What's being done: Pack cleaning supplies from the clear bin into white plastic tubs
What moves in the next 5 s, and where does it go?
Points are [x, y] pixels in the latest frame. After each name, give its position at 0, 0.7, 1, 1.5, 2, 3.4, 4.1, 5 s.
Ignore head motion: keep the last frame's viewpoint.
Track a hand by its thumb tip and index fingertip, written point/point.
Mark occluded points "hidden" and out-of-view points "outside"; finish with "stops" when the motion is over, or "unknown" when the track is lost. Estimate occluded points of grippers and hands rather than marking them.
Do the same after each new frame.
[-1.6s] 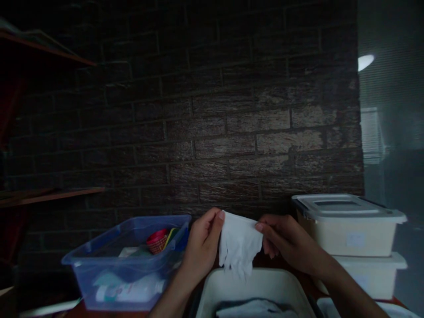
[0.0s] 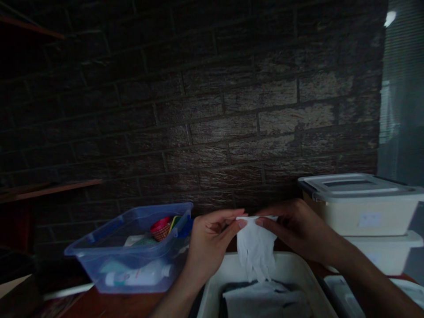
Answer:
white fabric glove: [256, 246] [257, 253] [262, 256] [265, 258] [262, 253] [246, 252] [255, 249] [246, 246]
left hand: [246, 221]/[245, 212] [249, 224]/[250, 221] [247, 223]/[248, 219] [252, 224]/[250, 221] [250, 223]/[250, 226] [242, 219]/[247, 221] [244, 216]/[250, 222] [228, 208]/[231, 225]
right hand: [260, 223]/[250, 224] [252, 229]/[244, 230] [255, 225]/[251, 230] [259, 226]/[255, 232] [260, 226]/[257, 235] [264, 220]/[262, 226] [256, 216]/[257, 222] [255, 207]/[263, 229]

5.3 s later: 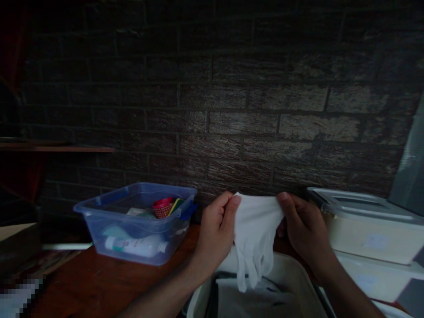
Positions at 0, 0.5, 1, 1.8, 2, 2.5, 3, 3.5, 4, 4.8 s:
white fabric glove: [254, 233] [255, 241] [267, 235] [257, 237] [257, 225] [254, 235] [261, 239] [267, 234] [270, 236] [254, 230]
left hand: [238, 199]/[237, 217] [248, 206]/[243, 226] [240, 200]/[240, 222] [237, 197]/[241, 215] [240, 198]/[243, 218] [247, 201]/[250, 219] [253, 205]/[256, 215] [247, 203]/[251, 219] [246, 203]/[248, 221] [242, 198]/[248, 213]
right hand: [279, 195]/[280, 222] [261, 213]/[261, 224] [274, 198]/[276, 220] [278, 196]/[282, 227] [281, 195]/[285, 228] [259, 211]/[257, 224] [262, 205]/[258, 218] [272, 199]/[259, 212] [277, 197]/[264, 216] [272, 199]/[279, 228]

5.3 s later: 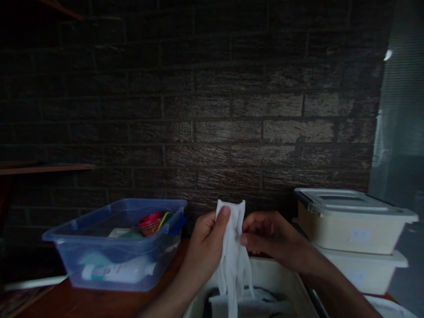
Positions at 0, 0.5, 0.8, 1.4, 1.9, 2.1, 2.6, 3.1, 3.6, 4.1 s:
white fabric glove: [233, 251] [246, 229] [248, 232] [254, 238] [255, 223] [258, 222] [249, 242] [239, 225] [241, 239] [250, 220]
left hand: [232, 209]/[235, 232] [250, 225]/[251, 216] [248, 222]/[249, 212] [249, 222]/[251, 216] [231, 210]/[233, 235] [226, 209]/[227, 241] [240, 214]/[243, 230] [224, 205]/[231, 208] [235, 213]/[242, 211] [243, 219]/[246, 221]
right hand: [241, 243]/[239, 239] [252, 211]/[250, 230] [252, 210]/[249, 223] [248, 225]/[247, 231] [257, 206]/[258, 219] [263, 204]/[264, 217] [245, 223]/[246, 239] [258, 206]/[264, 240] [241, 230]/[242, 237] [254, 210]/[255, 219]

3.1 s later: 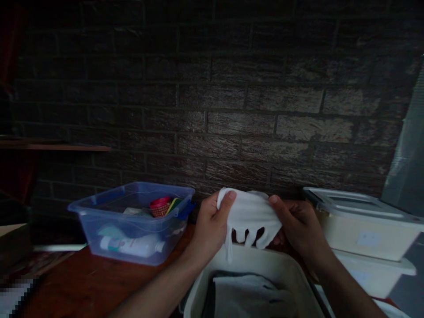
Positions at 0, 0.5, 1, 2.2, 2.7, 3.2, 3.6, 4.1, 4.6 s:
white fabric glove: [249, 215] [251, 227] [260, 211] [270, 213] [252, 222] [253, 212] [254, 213] [254, 239] [239, 220]
left hand: [236, 195]/[241, 198] [246, 203]/[252, 201] [254, 209]/[255, 211] [240, 201]/[245, 222] [243, 200]/[247, 211] [238, 196]/[235, 223] [229, 190]/[243, 189] [243, 206]/[248, 204] [228, 188]/[228, 196]
right hand: [270, 198]/[272, 231] [252, 219]/[251, 226] [265, 202]/[264, 210] [270, 205]/[270, 212] [260, 214]/[259, 235] [274, 202]/[275, 232] [270, 203]/[268, 220] [263, 221]/[271, 235] [270, 226]/[273, 239]

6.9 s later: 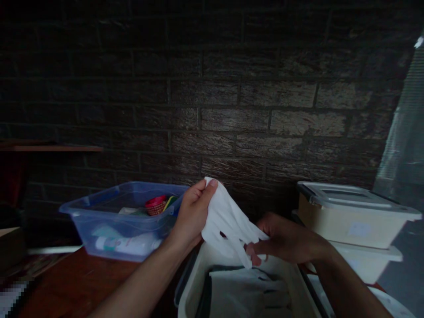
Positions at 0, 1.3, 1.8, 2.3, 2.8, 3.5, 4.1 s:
white fabric glove: [227, 223] [231, 230] [225, 227] [222, 219] [243, 241] [234, 228] [228, 235]
left hand: [218, 181]/[220, 191] [230, 190]/[232, 194] [216, 181]/[219, 184] [211, 177]/[213, 181] [241, 202]/[245, 206] [220, 184]/[222, 187] [237, 201]/[235, 211]
right hand: [248, 255]/[256, 264] [244, 278]/[240, 265] [247, 281]/[250, 270] [256, 280]/[254, 266] [254, 290]/[230, 207] [247, 280]/[247, 277] [272, 276]/[246, 229]

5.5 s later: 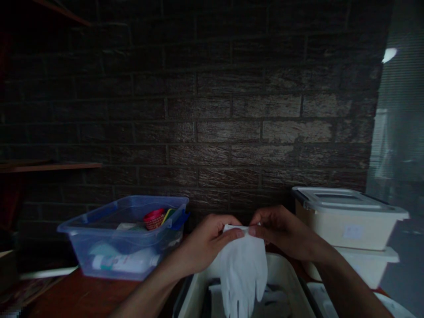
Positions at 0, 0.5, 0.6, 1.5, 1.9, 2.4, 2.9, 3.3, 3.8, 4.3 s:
white fabric glove: [243, 264] [245, 246] [245, 243] [243, 245] [239, 234] [242, 235] [239, 240] [244, 235] [250, 236] [249, 244]
left hand: [245, 231]/[244, 242] [234, 211]/[234, 228] [235, 212]/[234, 230] [233, 210]/[231, 233] [221, 201]/[225, 220] [229, 205]/[237, 217] [228, 205]/[237, 216] [241, 212]/[244, 225] [236, 210]/[236, 226] [232, 207]/[234, 213]
right hand: [249, 232]/[252, 239] [257, 216]/[258, 222] [251, 226]/[249, 224] [248, 207]/[250, 225] [256, 199]/[257, 217] [257, 198]/[257, 216] [241, 214]/[242, 229] [247, 205]/[247, 219] [250, 205]/[249, 221] [246, 210]/[247, 233]

